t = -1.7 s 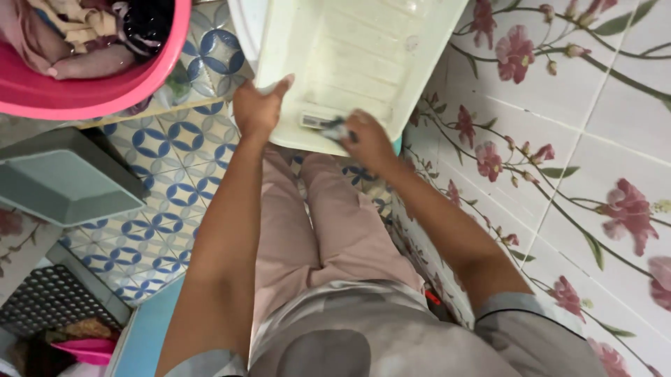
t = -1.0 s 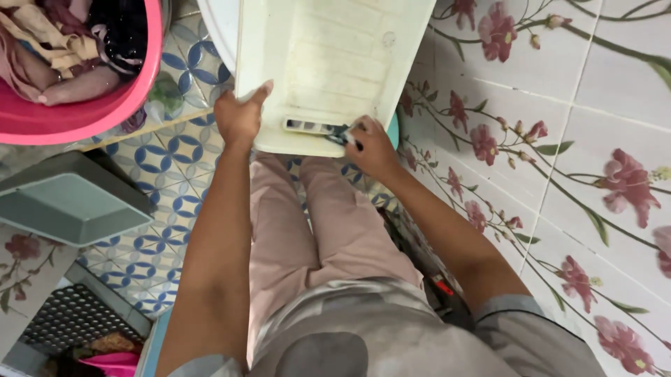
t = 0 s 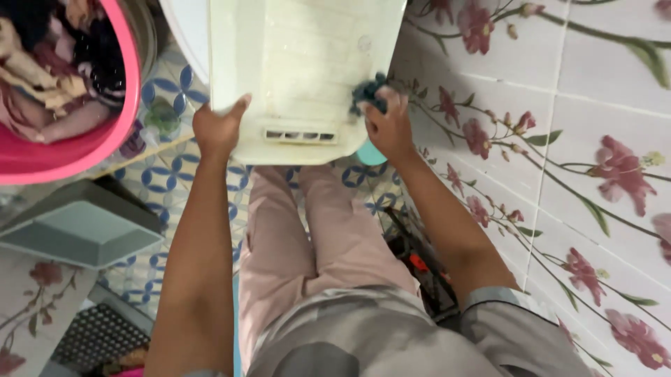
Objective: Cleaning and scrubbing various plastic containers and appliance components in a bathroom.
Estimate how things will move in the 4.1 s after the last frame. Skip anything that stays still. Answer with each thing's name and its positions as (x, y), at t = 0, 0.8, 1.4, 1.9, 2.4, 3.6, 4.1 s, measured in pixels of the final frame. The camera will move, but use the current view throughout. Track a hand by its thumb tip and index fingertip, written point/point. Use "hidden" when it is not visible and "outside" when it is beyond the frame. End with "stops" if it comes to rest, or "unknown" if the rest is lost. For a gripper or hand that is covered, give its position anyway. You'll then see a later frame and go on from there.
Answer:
cream plastic appliance tray: (306, 63) (300, 2) (297, 3) (293, 8) (294, 32) (305, 47) (331, 35)
dark green scrubbing cloth: (368, 94) outside outside hidden hidden (243, 131) (300, 141)
left hand: (249, 96)/(230, 96) (247, 95)/(226, 93) (242, 95)/(223, 98) (240, 90)/(220, 91) (242, 84)/(224, 84) (200, 95)/(230, 91) (241, 122)/(258, 128)
right hand: (370, 112)/(362, 101) outside outside outside unknown

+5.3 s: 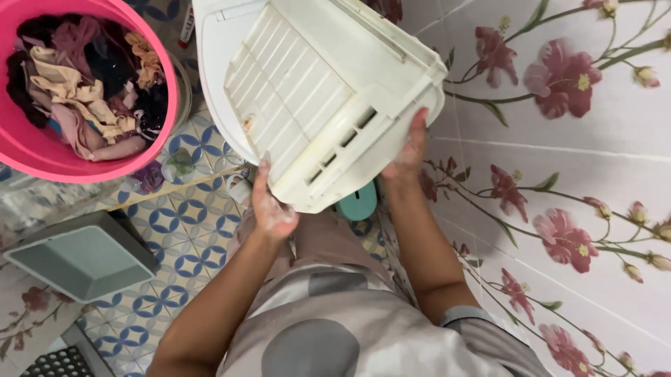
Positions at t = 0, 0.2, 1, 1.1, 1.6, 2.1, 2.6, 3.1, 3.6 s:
cream plastic appliance tray: (330, 105) (333, 105) (339, 97) (332, 106) (307, 105) (276, 99) (271, 98) (282, 117) (281, 109)
dark green scrubbing cloth: hidden hidden (364, 148) (418, 110) (314, 160) (352, 158) (328, 30) (345, 107) (391, 37)
left hand: (260, 161)/(286, 146) (261, 156)/(288, 144) (263, 145)/(293, 134) (262, 149)/(289, 140) (265, 158)/(270, 152) (242, 165)/(244, 157) (241, 164)/(236, 161) (232, 169)/(224, 163) (232, 160)/(228, 156)
right hand: (427, 113)/(398, 88) (441, 102)/(418, 87) (353, 181)/(359, 167) (395, 138)/(411, 122) (313, 195)/(309, 177) (353, 171)/(351, 156) (327, 37)/(334, 24) (335, 125)/(339, 109) (394, 32)/(413, 20)

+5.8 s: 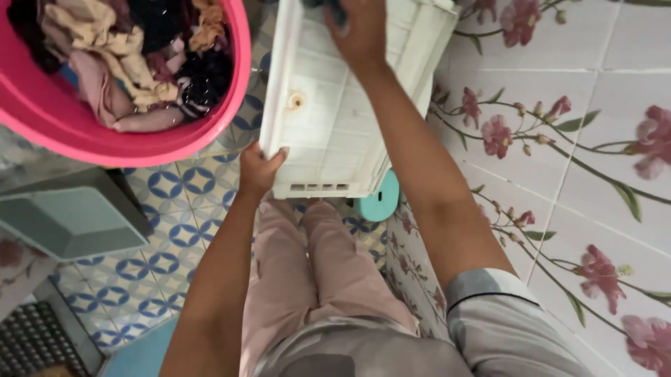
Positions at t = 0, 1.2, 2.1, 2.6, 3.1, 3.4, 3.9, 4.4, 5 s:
cream plastic appliance tray: (341, 99) (359, 90) (356, 95) (349, 100) (349, 98) (366, 96) (409, 95) (419, 161) (447, 127)
dark green scrubbing cloth: (327, 8) (339, 70) (365, 149) (405, 31) (393, 52) (331, 42) (352, 176) (491, 37) (388, 231)
left hand: (284, 148)/(280, 144) (274, 133)/(283, 150) (275, 135)/(283, 151) (282, 146)/(281, 158) (285, 145)/(284, 149) (297, 149)/(290, 152) (333, 186)/(345, 176) (358, 209)/(356, 213) (384, 197)/(380, 209)
right hand: (329, 8)/outside (315, 90)/(325, 79) (353, 170)/(355, 157) (402, 25)/(420, 2) (381, 59)/(394, 39) (315, 70)/(321, 48) (351, 225)/(348, 208) (511, 1)/outside (374, 269)/(374, 265)

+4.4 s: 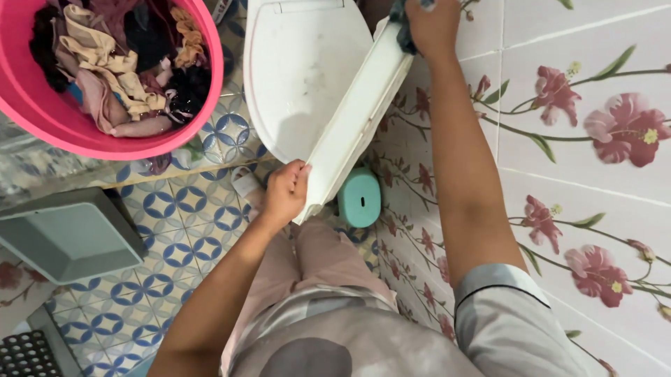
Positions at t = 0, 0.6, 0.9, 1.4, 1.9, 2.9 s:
cream plastic appliance tray: (354, 120) (372, 90) (351, 118) (280, 231) outside outside
dark green scrubbing cloth: (404, 26) (337, 183) (343, 192) (361, 139) (165, 295) (53, 312)
left hand: (309, 165)/(309, 171) (330, 154)/(331, 167) (304, 170)/(313, 168) (230, 304)/(239, 297) outside (45, 348)/(33, 348)
right hand: outside (330, 221)/(326, 211) (342, 221)/(342, 215) (369, 128)/(376, 113) (167, 308)/(125, 282) (59, 317)/(29, 312)

